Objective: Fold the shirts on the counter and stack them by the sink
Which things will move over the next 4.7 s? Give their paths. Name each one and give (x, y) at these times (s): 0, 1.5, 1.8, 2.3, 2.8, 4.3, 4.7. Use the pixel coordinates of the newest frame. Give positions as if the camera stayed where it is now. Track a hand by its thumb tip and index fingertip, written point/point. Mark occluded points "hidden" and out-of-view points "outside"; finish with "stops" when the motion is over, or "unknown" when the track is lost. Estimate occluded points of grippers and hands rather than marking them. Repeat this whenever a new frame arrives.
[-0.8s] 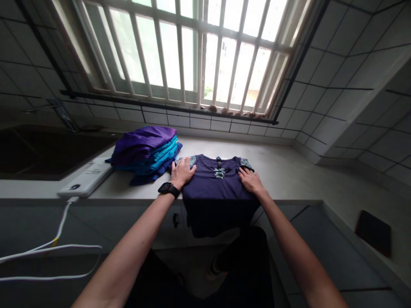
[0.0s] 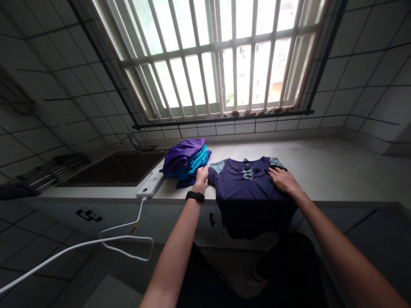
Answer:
navy shirt with patterned shoulders: (252, 193) (247, 192) (245, 182) (246, 193) (242, 188) (243, 177) (243, 178)
right hand: (270, 173)/(267, 169) (264, 166)/(267, 163) (269, 142)/(271, 140) (270, 186)/(265, 180) unknown

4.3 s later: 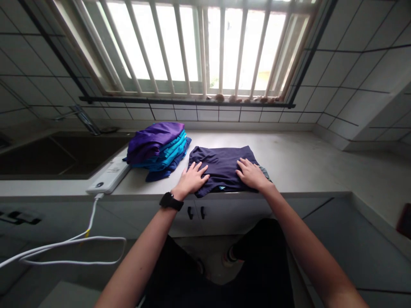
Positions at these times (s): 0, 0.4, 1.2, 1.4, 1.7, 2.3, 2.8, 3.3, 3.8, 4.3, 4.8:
navy shirt with patterned shoulders: (225, 169) (224, 171) (222, 170) (218, 170) (222, 176) (220, 178) (224, 164) (228, 176) (225, 183) (225, 178) (224, 163)
right hand: (239, 171)/(236, 164) (246, 176)/(253, 167) (231, 174)/(231, 165) (233, 171)/(228, 164) (239, 163)/(228, 158) (236, 204)/(222, 198) (251, 156)/(245, 152) (229, 199)/(224, 209) (239, 209)/(217, 209) (250, 193)/(251, 192) (233, 163)/(233, 153)

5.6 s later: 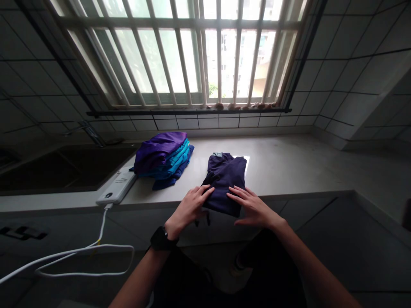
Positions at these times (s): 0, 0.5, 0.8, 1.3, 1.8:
left hand: (208, 208)/(216, 190) (204, 175)/(204, 163) (220, 173)/(221, 168) (221, 180)/(215, 175) (215, 203)/(215, 185)
right hand: (233, 214)/(223, 195) (238, 174)/(236, 168) (227, 176)/(225, 168) (227, 180)/(228, 171) (229, 177)/(231, 171)

